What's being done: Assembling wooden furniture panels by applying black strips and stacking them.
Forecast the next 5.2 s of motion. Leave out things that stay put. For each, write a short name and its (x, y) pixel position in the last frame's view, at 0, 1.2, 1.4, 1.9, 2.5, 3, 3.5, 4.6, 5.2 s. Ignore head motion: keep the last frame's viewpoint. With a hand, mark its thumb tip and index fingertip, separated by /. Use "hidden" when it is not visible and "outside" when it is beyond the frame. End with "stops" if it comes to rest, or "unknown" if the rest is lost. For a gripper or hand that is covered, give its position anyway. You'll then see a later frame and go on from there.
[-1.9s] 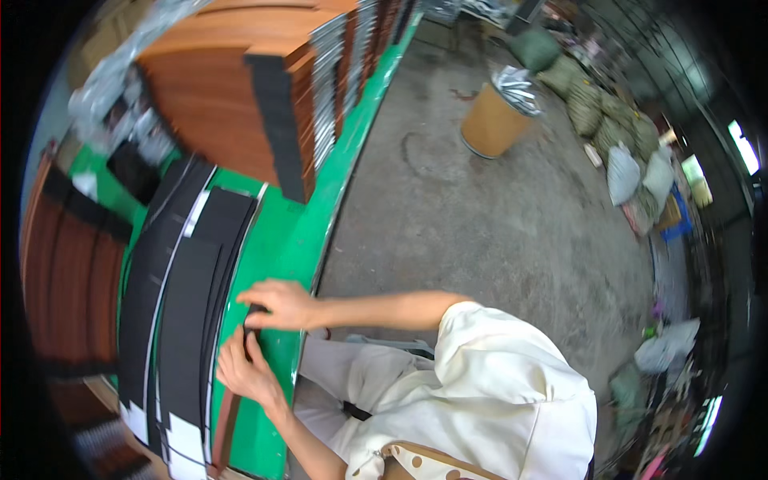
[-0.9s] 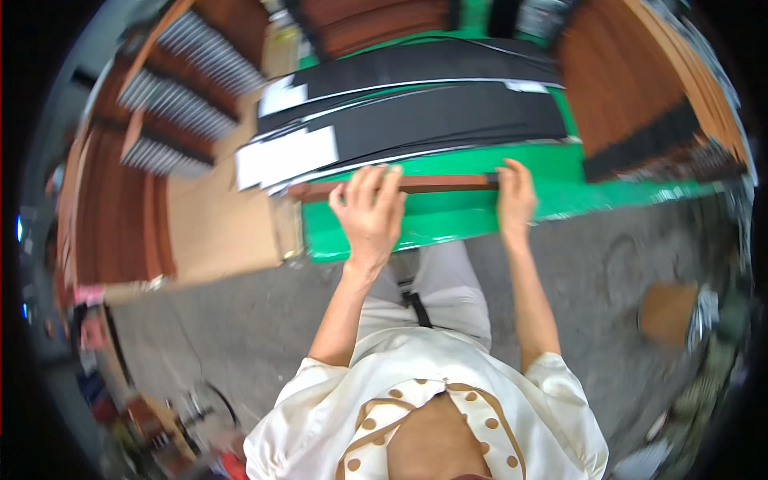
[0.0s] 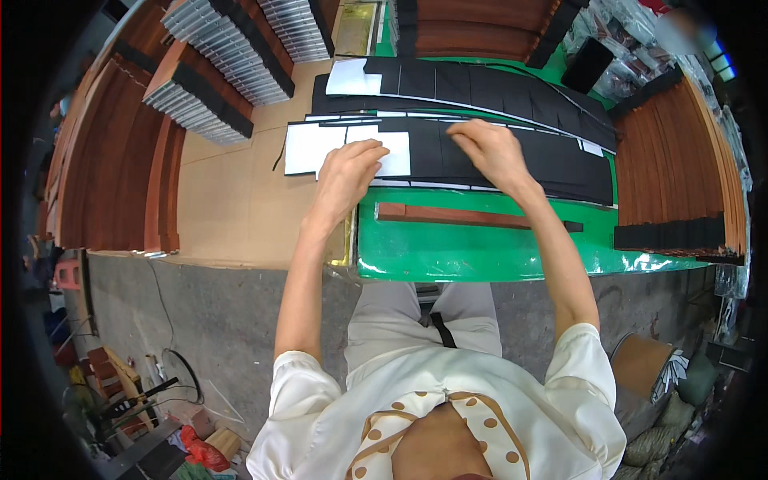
black adhesive foam strip: hidden (379, 69) (377, 70) (374, 70) (408, 245) (412, 225) (397, 208) (401, 209) hidden
left hand: (372, 165)/(378, 150) (375, 114)/(372, 100) (374, 117)/(372, 102) (370, 112)/(371, 104) (398, 252)/(393, 240) (386, 245)/(372, 205) (388, 218)/(383, 201) (384, 217)/(387, 202) (382, 243)/(381, 237)
right hand: (459, 140)/(454, 134) (396, 63)/(394, 67) (388, 77)/(387, 73) (384, 77)/(384, 81) (421, 255)/(417, 240) (421, 237)/(418, 222) (407, 216)/(404, 202) (420, 222)/(413, 206) (574, 219)/(585, 204)

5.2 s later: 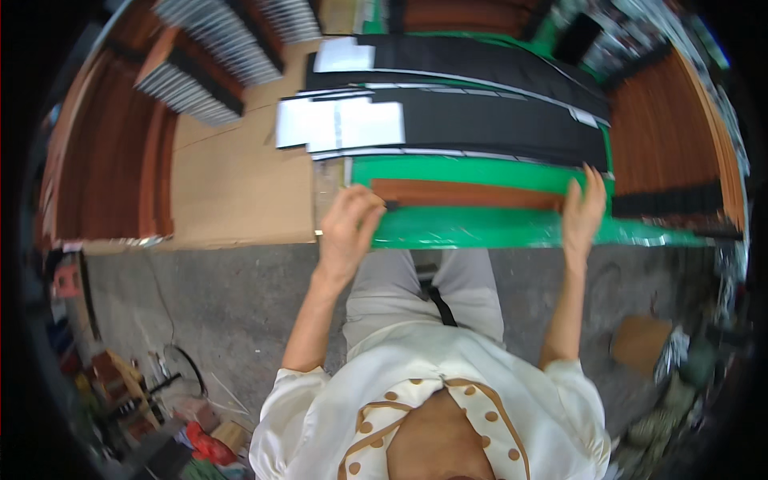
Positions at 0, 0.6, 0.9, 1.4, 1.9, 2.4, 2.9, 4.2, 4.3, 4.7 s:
reddish-brown wooden panel: hidden hidden (152, 171) (143, 172) (143, 176) (279, 210) (489, 181) (484, 189) stops
black adhesive foam strip: hidden hidden hidden hidden hidden hidden hidden (384, 102) (384, 102) (411, 67)
left hand: (379, 209)/(378, 201) (292, 209)/(291, 197) (171, 222)/(143, 220) (137, 224)/(141, 229) (143, 228)/(135, 231) (220, 325)/(209, 314) (399, 191)/(396, 169) (395, 149)/(408, 132) stops
right hand: (572, 186)/(582, 171) (581, 205)/(584, 191) (576, 188)/(575, 174) (543, 186)/(535, 177) (524, 209)/(518, 205) (491, 223)/(492, 211) (517, 191)/(521, 175) (402, 115)/(400, 108) (404, 115)/(401, 108) (422, 65)/(419, 67)

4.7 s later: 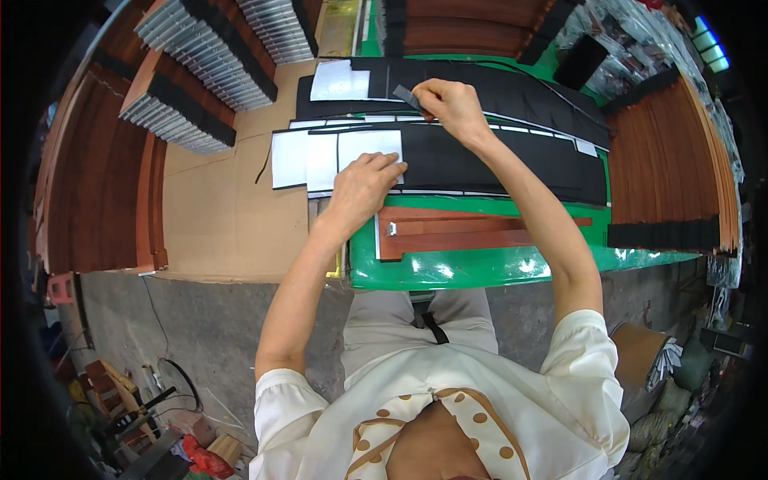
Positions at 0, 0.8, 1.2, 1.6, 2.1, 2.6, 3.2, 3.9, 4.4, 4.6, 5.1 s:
reddish-brown wooden panel: (484, 226) (484, 226) (484, 226) (481, 223) (481, 224) (481, 223) (483, 223) (482, 221) (464, 215) (466, 215) (481, 227)
black adhesive foam strip: (407, 96) (554, 288) (570, 284) (575, 219) (571, 219) (570, 219) (571, 219) (575, 217) (578, 218) stops
left hand: (391, 180)/(402, 165) (521, 279)/(537, 274) (552, 285)/(565, 264) (560, 226)/(558, 213) (559, 225)/(555, 212) (558, 224)/(555, 212) (561, 224)/(560, 209) (560, 222)/(559, 209) (568, 222)/(575, 215) (568, 229)/(578, 216) (338, 219)/(340, 200)
right hand: (418, 95)/(415, 96) (558, 285)/(545, 273) (571, 290)/(568, 275) (579, 224)/(581, 213) (575, 224)/(576, 214) (573, 223)/(574, 212) (573, 223)/(573, 212) (579, 221)/(579, 209) (574, 225)/(578, 206) (576, 225)/(581, 204) (524, 160)/(518, 154)

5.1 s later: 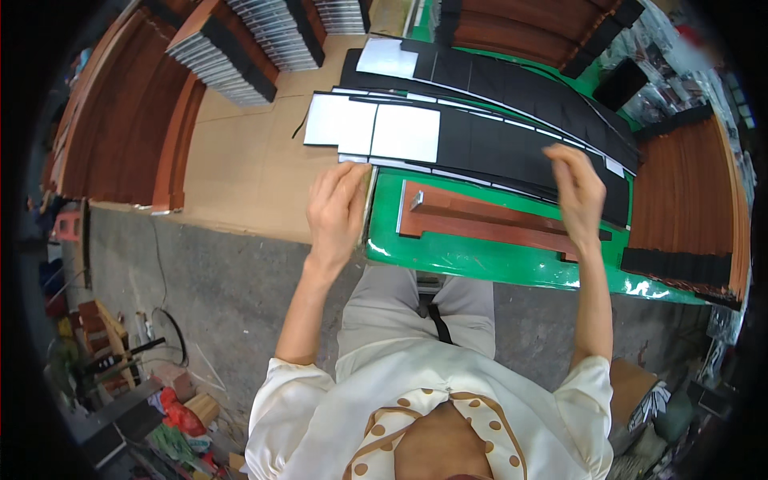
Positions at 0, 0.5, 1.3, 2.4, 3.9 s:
reddish-brown wooden panel: (504, 218) (504, 218) (504, 218) (504, 218) (524, 223)
black adhesive foam strip: (410, 46) (410, 46) (413, 42) (431, 277) (432, 204)
left hand: (366, 186)/(372, 167) (401, 89)/(403, 72) (409, 92)/(407, 72) (414, 278)/(416, 252) (426, 209)/(422, 191)
right hand: (555, 162)/(550, 155) (432, 73)/(425, 68) (426, 41)/(430, 44) (442, 279)/(440, 263) (445, 214)/(440, 195)

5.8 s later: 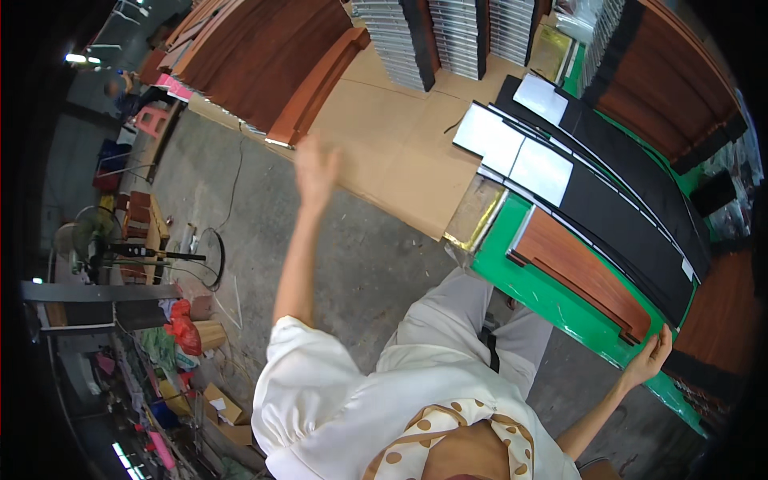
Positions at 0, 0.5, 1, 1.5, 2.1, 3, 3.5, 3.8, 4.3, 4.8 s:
reddish-brown wooden panel: (316, 86) (315, 84) (372, 192) (603, 292) (593, 279) stops
black adhesive foam strip: hidden hidden hidden hidden (588, 126) (571, 115) (570, 111) (556, 96) (581, 91) (567, 107)
left hand: (349, 160)/(332, 137) (296, 142)/(274, 132) (286, 295)/(312, 266) (529, 254)/(526, 242) (535, 225)/(540, 203) (547, 147)/(550, 129) (549, 144)/(550, 130) (549, 146)/(552, 132) (549, 142)/(550, 129) (551, 112)/(550, 91)
right hand: (656, 336)/(665, 325) (643, 304)/(643, 294) (544, 296)/(540, 285) (610, 303)/(622, 288) (619, 291)/(632, 266) (569, 143)/(568, 139) (570, 113)/(568, 111) (563, 106)/(562, 104) (586, 93)/(581, 96) (568, 110)/(565, 112)

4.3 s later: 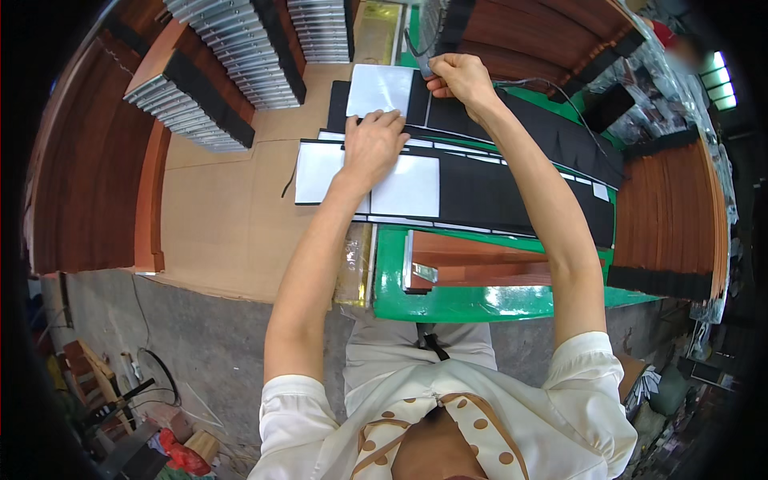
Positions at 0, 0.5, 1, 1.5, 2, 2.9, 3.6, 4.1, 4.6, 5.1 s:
reddish-brown wooden panel: (504, 274) (504, 274) (504, 274) (504, 274) (504, 274) (536, 265) (538, 265) (525, 258) (508, 263) (508, 263)
black adhesive foam strip: (426, 67) (411, 91) (412, 99) (470, 248) (466, 317) (446, 258) (448, 255) (442, 252) (437, 264) (437, 264)
left hand: (405, 136)/(401, 120) (396, 103)/(388, 78) (389, 97)/(384, 95) (459, 249)/(455, 227) (452, 337)/(451, 296) (435, 269)/(430, 252) (437, 268)/(434, 251) (424, 265)/(438, 255) (410, 213)/(422, 199) (408, 215)/(420, 198)
right hand: (433, 64)/(427, 68) (415, 91)/(413, 93) (418, 96)/(408, 104) (487, 260)/(494, 256) (475, 317)/(477, 311) (456, 271)/(453, 253) (463, 270)/(462, 251) (465, 272)/(461, 261) (456, 212)/(432, 205) (464, 219)/(449, 204)

